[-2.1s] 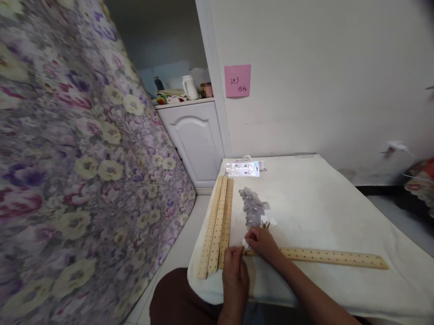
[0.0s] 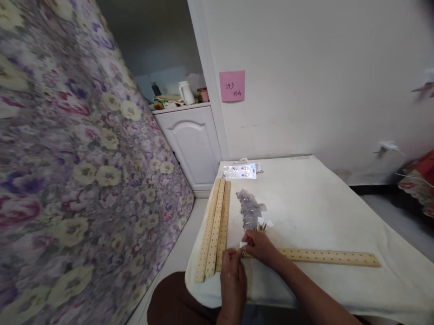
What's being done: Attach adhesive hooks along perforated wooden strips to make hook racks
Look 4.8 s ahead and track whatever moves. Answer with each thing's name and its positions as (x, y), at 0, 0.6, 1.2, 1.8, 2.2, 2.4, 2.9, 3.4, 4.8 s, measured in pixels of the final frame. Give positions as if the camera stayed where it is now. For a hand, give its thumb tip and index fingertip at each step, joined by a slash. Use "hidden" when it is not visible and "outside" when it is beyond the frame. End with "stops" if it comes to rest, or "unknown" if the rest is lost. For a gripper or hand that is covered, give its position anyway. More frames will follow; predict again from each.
white adhesive hook: (269, 224) (269, 224) (269, 224) (269, 224) (266, 226) (269, 226) (272, 244) (260, 261) (260, 243)
left hand: (237, 262)/(243, 250) (236, 260)/(239, 252) (235, 260)/(237, 252) (237, 260)/(238, 251) (238, 259)/(239, 251) (238, 260)/(239, 251) (260, 263)/(260, 257) (262, 263)/(260, 268) (254, 263)/(257, 266)
right hand: (246, 249)/(244, 245) (260, 248)/(256, 243) (292, 259)/(284, 251) (280, 246)/(278, 239) (267, 230)/(267, 226) (271, 230)/(269, 224) (274, 246)/(271, 246) (272, 265)/(263, 264) (263, 240)/(262, 240)

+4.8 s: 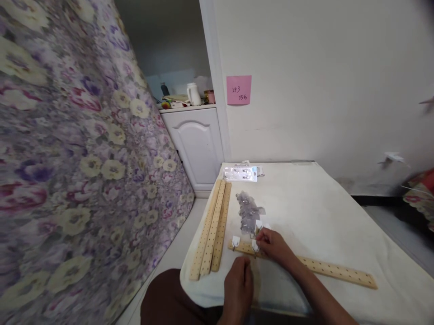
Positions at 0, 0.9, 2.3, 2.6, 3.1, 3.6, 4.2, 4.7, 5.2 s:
white adhesive hook: hidden hidden hidden hidden hidden hidden (260, 225) (260, 226) (269, 229)
left hand: (248, 265)/(252, 269) (249, 267)/(253, 269) (248, 263)/(253, 249) (248, 264)/(253, 249) (248, 265)/(253, 249) (248, 264)/(254, 249) (249, 261)/(253, 251) stops
right hand: (260, 243)/(259, 243) (259, 240)/(257, 241) (258, 241)/(256, 243) (259, 242)/(257, 243) (256, 245)/(257, 244) (255, 247)/(257, 244) (261, 240)/(260, 238) (262, 234)/(258, 225) (272, 231)/(272, 233)

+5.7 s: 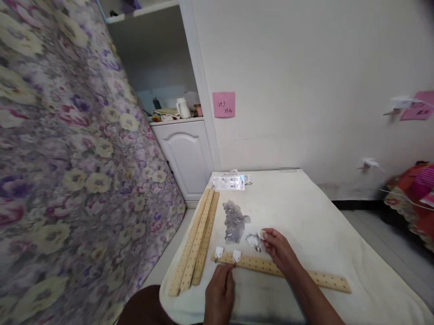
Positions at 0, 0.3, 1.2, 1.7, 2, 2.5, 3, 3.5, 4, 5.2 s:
white adhesive hook: (262, 235) (258, 239) (260, 272) (260, 272) (258, 272) (264, 279) (263, 264) (257, 262) stops
left hand: (231, 274)/(235, 268) (246, 274)/(248, 267) (263, 269)/(261, 270) (262, 271)/(260, 270) (261, 271)/(257, 274) (271, 279)/(266, 285) (260, 287)/(259, 291) (252, 287)/(256, 273) (251, 289)/(257, 268) (251, 290)/(258, 268)
right hand: (264, 235)/(263, 234) (259, 243)/(260, 242) (263, 264)/(258, 258) (263, 264)/(260, 263) (264, 271)/(265, 271) (268, 277)/(267, 277) (264, 255)/(258, 258) (258, 254)/(253, 257) stops

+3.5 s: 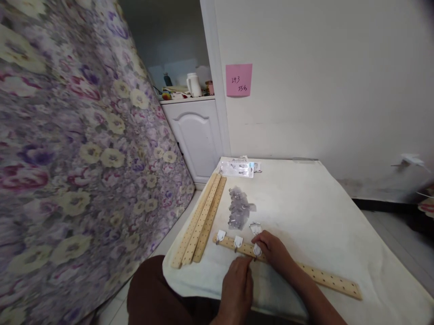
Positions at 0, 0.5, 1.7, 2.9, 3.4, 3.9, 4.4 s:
white adhesive hook: (256, 228) (256, 228) (256, 228) (256, 228) (256, 228) (256, 230) (275, 230)
right hand: (259, 242)/(253, 244) (259, 243)/(253, 246) (258, 242)/(252, 246) (259, 248)/(257, 247) (267, 242)/(262, 241) (266, 240)/(265, 241) (285, 235)/(283, 239)

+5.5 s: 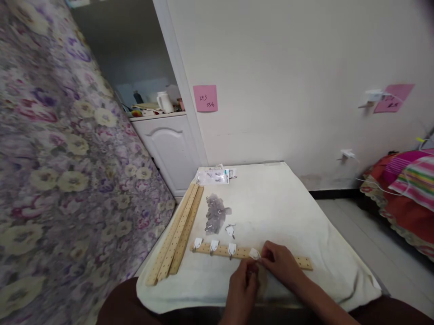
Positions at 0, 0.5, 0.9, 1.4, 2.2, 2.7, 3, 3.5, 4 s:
left hand: (255, 271)/(258, 265) (252, 261)/(255, 275) (254, 259)/(256, 274) (250, 278)/(256, 276) (248, 279)/(252, 258) (248, 279)/(252, 259) (248, 279)/(252, 258) stops
right hand: (263, 260)/(265, 260) (258, 270)/(262, 268) (258, 255)/(258, 255) (255, 248)/(254, 249) stops

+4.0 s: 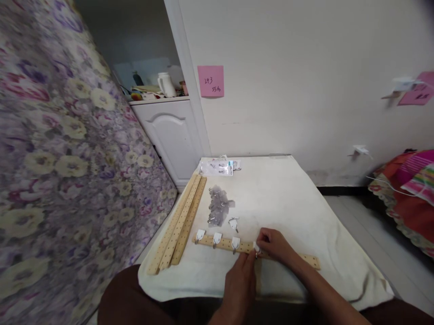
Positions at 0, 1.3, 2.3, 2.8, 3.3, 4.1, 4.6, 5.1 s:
white adhesive hook: (233, 223) (233, 223) (233, 223) (233, 223) (233, 223) (237, 210) (269, 240) (281, 246)
left hand: (248, 273)/(257, 251) (249, 273)/(258, 250) (247, 271)/(254, 272) (247, 272)/(256, 272) (248, 277)/(255, 274) (245, 280)/(254, 276) (253, 256)/(253, 250) (280, 292)/(285, 291)

